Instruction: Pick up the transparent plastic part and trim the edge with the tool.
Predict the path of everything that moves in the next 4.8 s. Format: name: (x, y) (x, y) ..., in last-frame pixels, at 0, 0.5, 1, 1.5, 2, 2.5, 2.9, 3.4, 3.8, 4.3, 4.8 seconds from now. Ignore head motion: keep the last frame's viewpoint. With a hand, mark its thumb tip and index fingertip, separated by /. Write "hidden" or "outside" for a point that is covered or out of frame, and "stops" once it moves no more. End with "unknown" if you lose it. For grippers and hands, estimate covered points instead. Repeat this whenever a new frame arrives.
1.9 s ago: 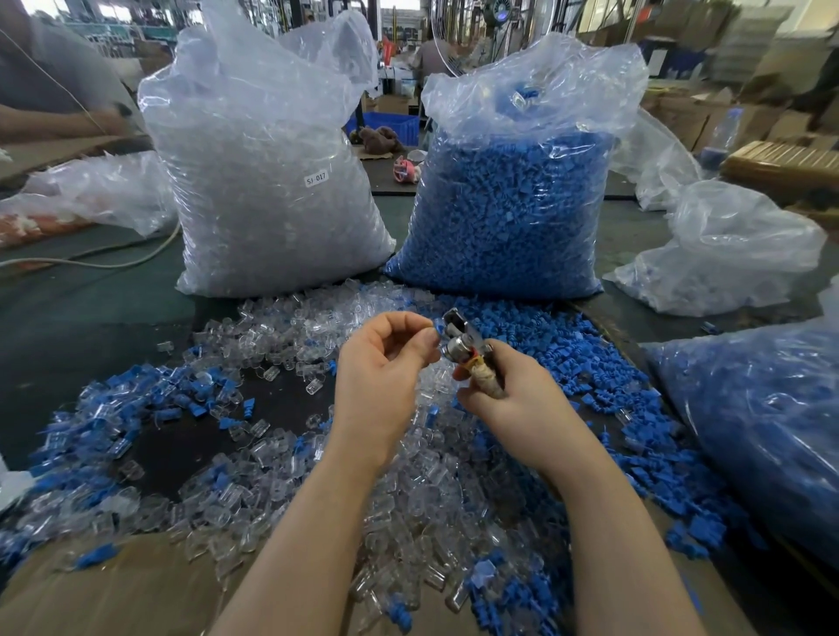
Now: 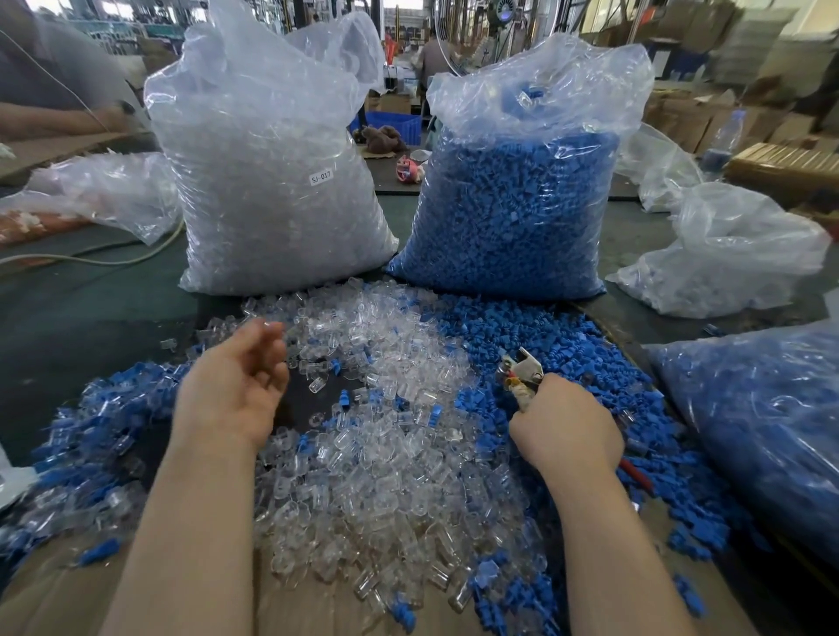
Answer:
metal cutting pliers with red handles: (526, 383) (525, 383) (524, 382) (518, 358) (510, 345) (505, 335) (493, 335) (496, 333) (495, 331) (489, 350) (482, 360)
small transparent plastic part: hidden hidden hidden hidden (417, 346) (429, 339) (437, 339) (452, 341) (453, 340) (440, 328) (446, 329)
small blue plastic insert: hidden hidden hidden hidden hidden hidden (458, 346) (461, 340) (461, 339) (447, 326) (450, 325)
left hand: (258, 330)/(270, 323) (346, 394)/(341, 384) (376, 380)/(375, 383) (379, 386)/(373, 387) (414, 359)/(419, 347) (430, 356)/(428, 332) (440, 353)/(434, 336) (457, 348)/(455, 341) (459, 343)/(458, 337) (437, 334)/(441, 330) (438, 335)/(445, 330)
right hand: (523, 410)/(540, 404) (527, 416)/(539, 418) (525, 411)/(540, 417) (503, 372)/(527, 386) (500, 363)/(499, 364) (473, 347)/(481, 352) (455, 348)/(470, 357) (464, 344)/(476, 352) (467, 349)/(470, 354) (465, 371)/(468, 369) (466, 382)/(465, 379)

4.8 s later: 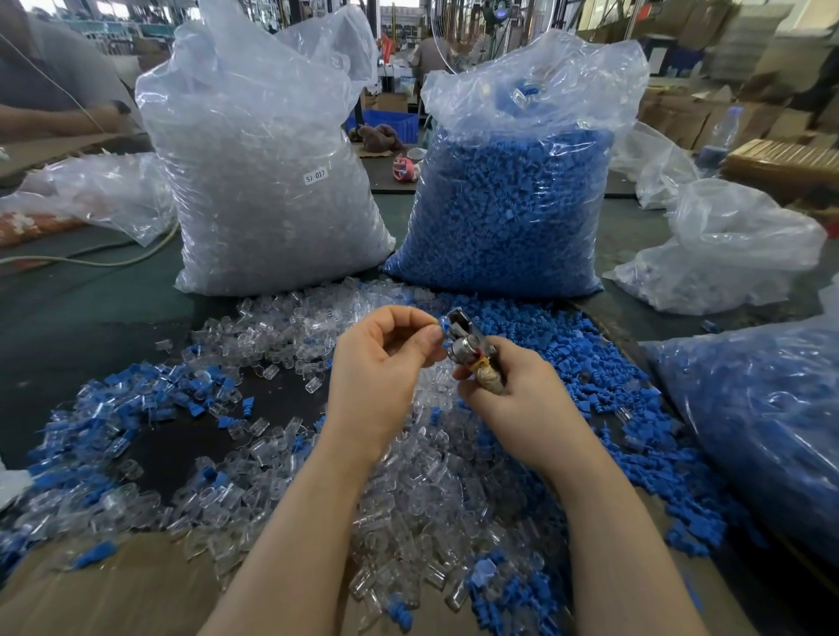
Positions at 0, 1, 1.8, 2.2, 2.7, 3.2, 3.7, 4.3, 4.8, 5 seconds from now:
metal cutting pliers with red handles: (478, 358) (522, 369) (519, 378) (512, 377) (513, 363) (509, 376) (511, 375) (494, 337) (499, 330) (499, 328)
small transparent plastic part: hidden hidden hidden (378, 386) (380, 387) (402, 368) (406, 360) (432, 346) (449, 345) (450, 343)
left hand: (433, 334)/(440, 329) (176, 373)/(183, 356) (366, 371)/(367, 360) (379, 388)/(372, 379) (372, 395)/(384, 381) (404, 364)/(400, 362) (403, 362)/(399, 358) (432, 354)/(427, 349) (447, 353)/(449, 346) (450, 349)/(452, 342)
right hand: (463, 381)/(461, 377) (520, 394)/(535, 392) (518, 403)/(533, 402) (511, 400)/(523, 398) (514, 385)/(524, 385) (517, 402)/(525, 401) (511, 399)/(525, 402) (462, 352)/(464, 346) (460, 346)/(474, 344) (463, 344)/(472, 342)

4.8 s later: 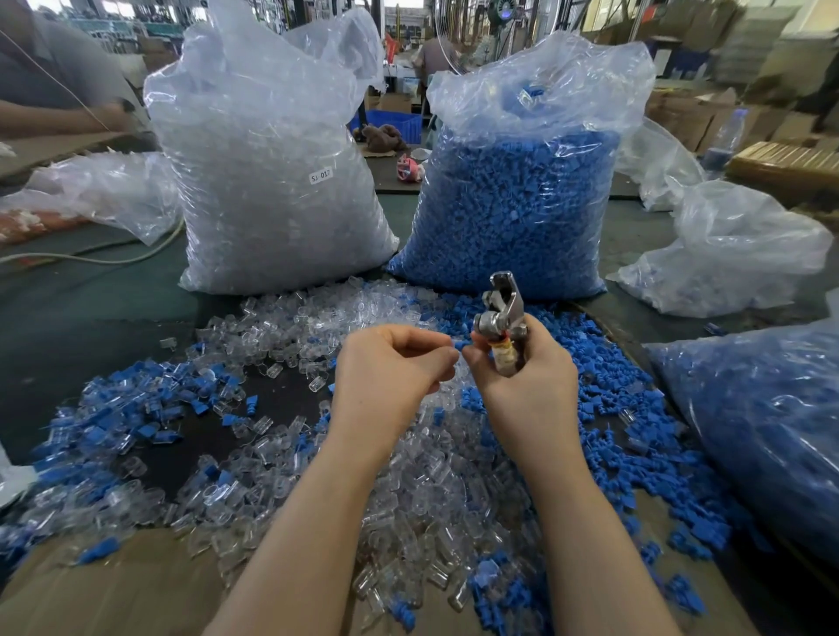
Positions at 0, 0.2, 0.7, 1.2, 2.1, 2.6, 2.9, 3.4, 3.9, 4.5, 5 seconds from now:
metal cutting pliers with red handles: (503, 330) (504, 329) (503, 325) (481, 356) (487, 355) (527, 376) (527, 380) (518, 380) (515, 379) (515, 356) (514, 349)
small transparent plastic part: (454, 345) (454, 343) (453, 339) (445, 330) (382, 311) hidden hidden hidden hidden hidden hidden
small blue plastic insert: (465, 342) (462, 340) (459, 338) (449, 323) (386, 305) hidden hidden hidden hidden hidden hidden
left hand: (451, 353)/(453, 346) (454, 349)/(457, 342) (457, 341)/(455, 338) (445, 338)/(441, 330) (380, 320)/(375, 315) unknown
right hand: (464, 346)/(478, 344) (467, 344)/(476, 342) (464, 343)/(470, 338) (458, 379)/(460, 373) (477, 376)/(486, 381) (526, 401)/(543, 394) (522, 407)/(538, 403) (520, 403)/(532, 401) (523, 412)/(531, 413) (508, 369)/(520, 379) (492, 357)/(511, 372)

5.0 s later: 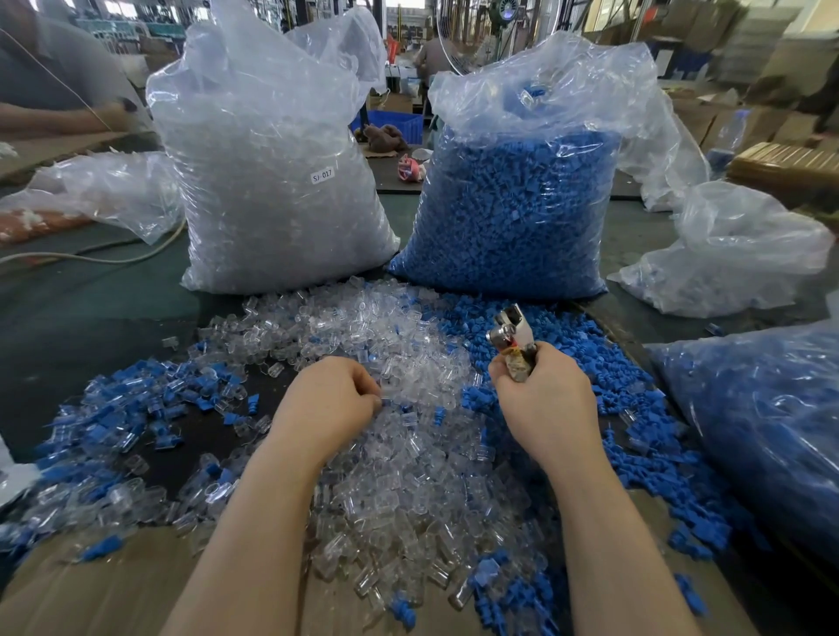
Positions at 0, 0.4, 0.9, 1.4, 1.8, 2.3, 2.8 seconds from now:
metal cutting pliers with red handles: (515, 349) (513, 347) (513, 339) (503, 338) (488, 336) stops
small transparent plastic part: hidden (393, 385) (409, 359) (410, 357) (434, 346) (451, 345) (454, 344)
left hand: (377, 396)/(376, 401) (392, 386)/(389, 397) (411, 355)/(407, 361) (411, 367)/(407, 356) (436, 359)/(428, 347) (457, 349)/(455, 340) (458, 345)/(457, 340)
right hand: (493, 357)/(512, 372) (490, 357)/(509, 371) (485, 349)/(495, 360) (474, 347)/(483, 354) (455, 345)/(470, 351) (464, 343)/(482, 362) (464, 351)/(466, 356)

